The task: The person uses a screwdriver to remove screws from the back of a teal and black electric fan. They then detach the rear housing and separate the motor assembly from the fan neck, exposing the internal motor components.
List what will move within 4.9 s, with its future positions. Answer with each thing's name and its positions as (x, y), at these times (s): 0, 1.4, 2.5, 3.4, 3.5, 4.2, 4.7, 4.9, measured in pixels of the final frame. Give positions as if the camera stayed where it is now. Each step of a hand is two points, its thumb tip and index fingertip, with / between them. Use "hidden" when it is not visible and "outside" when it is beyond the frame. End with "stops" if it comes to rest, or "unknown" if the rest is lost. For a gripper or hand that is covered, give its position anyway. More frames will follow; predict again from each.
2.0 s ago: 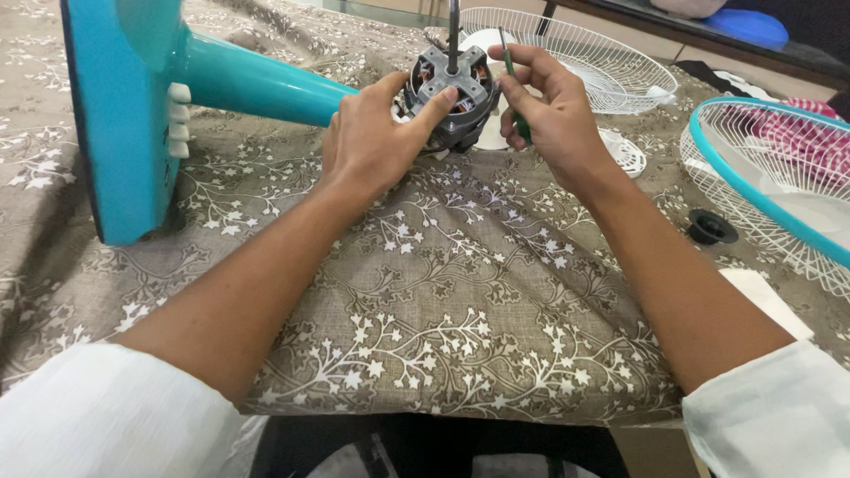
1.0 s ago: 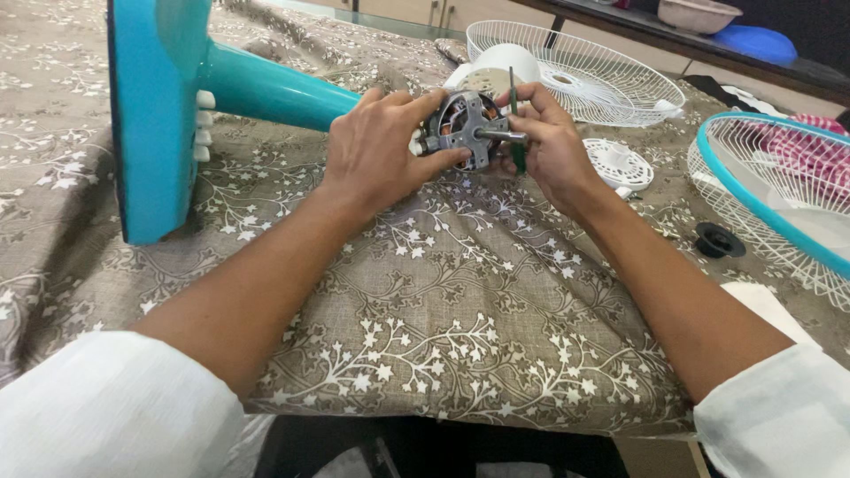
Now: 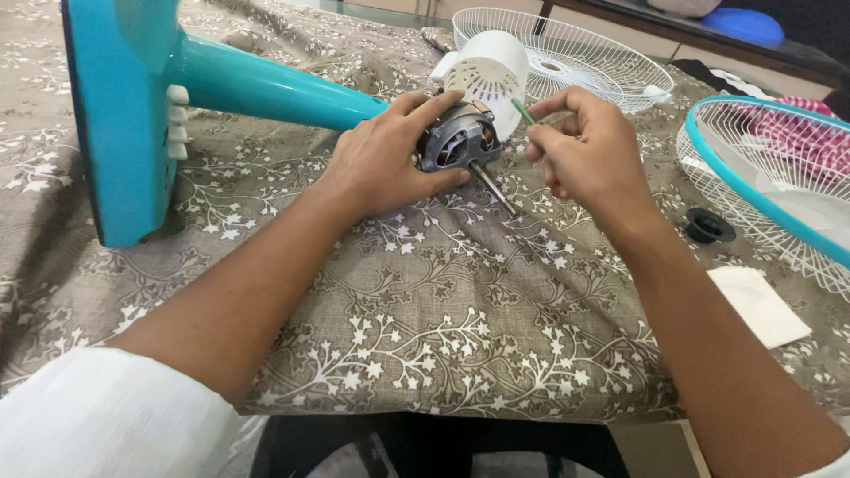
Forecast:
green-handled screwdriver: (535, 126) (524, 151) (528, 150) (524, 146) (525, 149) (525, 151) (522, 163) (530, 153)
left hand: (461, 186)/(457, 89) (462, 190)/(456, 90) (454, 192)/(456, 95) (454, 190)/(453, 95) (458, 186)/(456, 91) (456, 190)/(453, 97) (469, 186)/(431, 81) (471, 186)/(440, 89)
right hand: (541, 135)/(532, 122) (535, 146)/(531, 152) (528, 155)/(524, 143) (530, 171)/(506, 171) (524, 161)/(514, 149) (520, 155)/(513, 145) (525, 156)/(505, 165) (530, 145)/(504, 154)

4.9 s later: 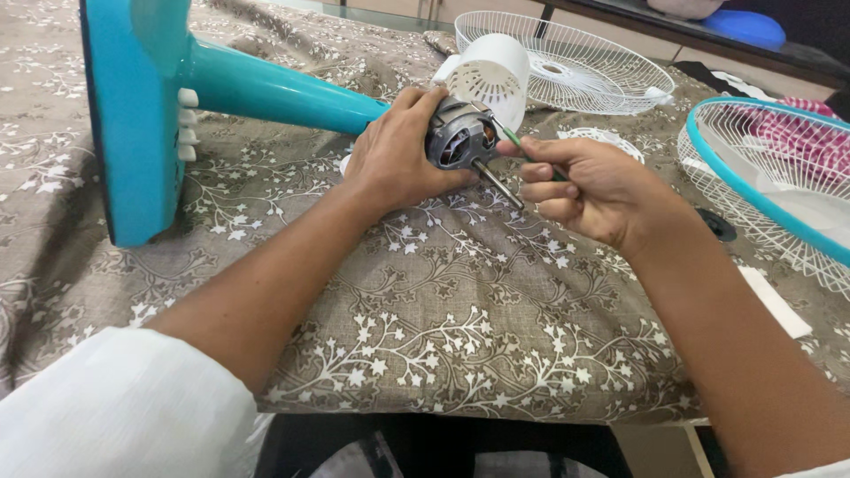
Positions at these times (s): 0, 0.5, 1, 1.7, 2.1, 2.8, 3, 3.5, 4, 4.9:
right hand: (528, 142)/(503, 152) (520, 143)/(502, 149) (517, 148)/(511, 134) (517, 139)/(502, 149) (516, 154)/(510, 127) (524, 136)/(511, 140) (523, 144)/(516, 126) (519, 153)/(509, 131) (521, 135)/(503, 159) (522, 148)/(517, 157)

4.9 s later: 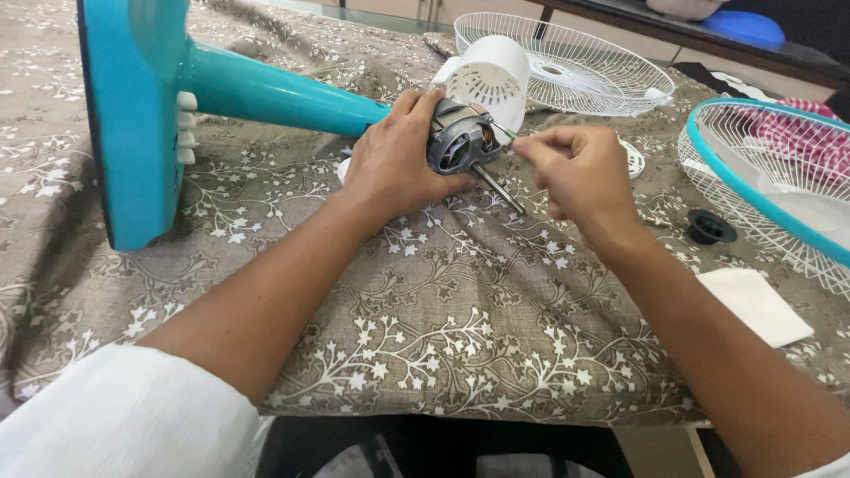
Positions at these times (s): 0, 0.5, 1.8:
right hand: (524, 151)/(520, 159) (527, 149)/(519, 132) (543, 133)/(525, 137)

